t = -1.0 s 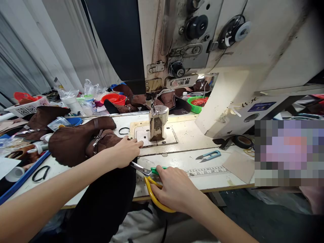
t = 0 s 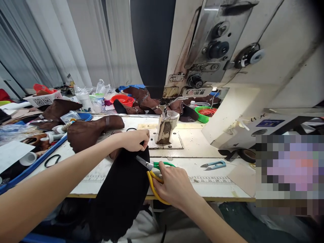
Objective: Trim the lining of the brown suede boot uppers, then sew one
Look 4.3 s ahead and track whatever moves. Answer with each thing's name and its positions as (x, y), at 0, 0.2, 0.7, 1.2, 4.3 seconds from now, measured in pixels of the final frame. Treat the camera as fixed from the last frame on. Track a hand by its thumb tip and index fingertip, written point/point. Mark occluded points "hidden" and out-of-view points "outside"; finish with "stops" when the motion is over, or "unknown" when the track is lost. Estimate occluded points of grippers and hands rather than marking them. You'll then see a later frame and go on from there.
large scissors with green and yellow handles: (152, 169) (151, 168) (139, 164) (160, 179) (163, 208)
brown suede boot upper with black lining: (123, 179) (120, 177) (116, 157) (118, 170) hidden
left hand: (145, 150)/(144, 149) (146, 148)/(146, 148) (132, 162)/(136, 162) (122, 187)/(130, 179) unknown
right hand: (157, 176)/(162, 176) (155, 174)/(159, 176) (142, 165)/(145, 170) (164, 185)/(167, 186) (166, 212)/(167, 238)

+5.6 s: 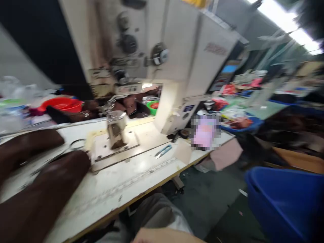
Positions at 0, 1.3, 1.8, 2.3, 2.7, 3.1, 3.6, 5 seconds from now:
large scissors with green and yellow handles: hidden (89, 130) (23, 147) (101, 148) (165, 175) (154, 174) (152, 172) (146, 179)
brown suede boot upper with black lining: hidden hidden hidden hidden (71, 191) (70, 191) (74, 185) (79, 179)

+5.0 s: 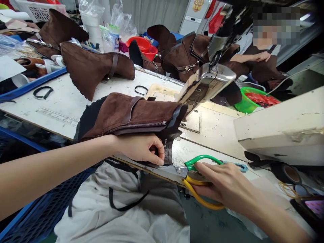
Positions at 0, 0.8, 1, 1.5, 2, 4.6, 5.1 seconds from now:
large scissors with green and yellow handles: (186, 174) (178, 173) (173, 172) (162, 183) (161, 170) (149, 183) (128, 110)
brown suede boot upper with black lining: (132, 122) (128, 117) (127, 116) (128, 119) (128, 119) (126, 127) (121, 150)
thin black lining strip: hidden (175, 155) (178, 153) (204, 173) (122, 163) hidden hidden
left hand: (165, 166)/(159, 165) (175, 156)/(168, 156) (178, 153)/(171, 153) (205, 170)/(201, 169) (111, 164)/(114, 162) (112, 148)/(112, 159) unknown
right hand: (193, 179)/(202, 179) (182, 178)/(192, 181) (179, 179)/(187, 181) (169, 180)/(168, 178) (172, 182)/(173, 179) (151, 200)/(155, 196) (175, 127)/(166, 108)

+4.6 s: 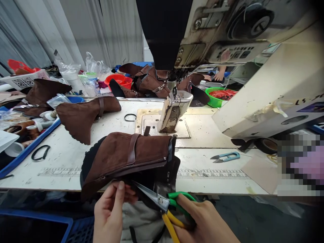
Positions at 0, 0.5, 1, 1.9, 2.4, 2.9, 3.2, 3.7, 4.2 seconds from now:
large scissors with green and yellow handles: (168, 206) (132, 156) (166, 164) (211, 183) (207, 183) (201, 182) (191, 182) (180, 180) (177, 178)
brown suede boot upper with black lining: (131, 161) (132, 184) (134, 211) (169, 188) (164, 193) (150, 207) (144, 211) (131, 207) (124, 202)
thin black lining strip: hidden hidden hidden hidden hidden (170, 174) (170, 173) (162, 159) (163, 152)
right hand: (176, 224)/(178, 218) (167, 153)/(156, 145) (170, 179)/(174, 176) (216, 190)/(229, 187) (214, 185)/(224, 183) (208, 188)/(219, 184) (199, 188)/(209, 184) (189, 184)/(194, 176) (192, 179)/(187, 178)

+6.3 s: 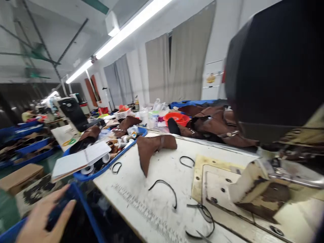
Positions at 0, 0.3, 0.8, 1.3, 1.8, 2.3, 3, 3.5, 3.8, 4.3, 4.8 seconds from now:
brown suede boot upper with black lining: (153, 148) (151, 149) (167, 215) (188, 238) outside outside outside outside outside (154, 208) (150, 209)

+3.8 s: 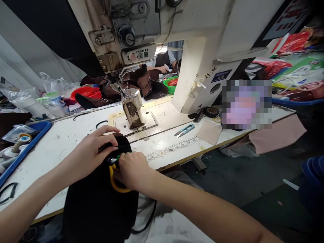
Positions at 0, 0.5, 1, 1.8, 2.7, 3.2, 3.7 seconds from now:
large scissors with green and yellow handles: (114, 165) (121, 151) (130, 161) (124, 163) (130, 158) (134, 170) (137, 194)
brown suede boot upper with black lining: (102, 189) (86, 177) (89, 181) (100, 174) (102, 170) (103, 172) (103, 181)
left hand: (115, 144)/(114, 149) (81, 188)/(96, 174) (99, 173)/(100, 162) (100, 174)/(101, 160) (100, 176)/(105, 158) (98, 184)/(107, 168) (106, 172)/(111, 170)
right hand: (116, 172)/(123, 168) (126, 157)/(135, 157) (136, 164)/(142, 161) (131, 164)/(138, 167) (134, 162)/(141, 157) (142, 170)/(148, 167) (141, 194)/(140, 212)

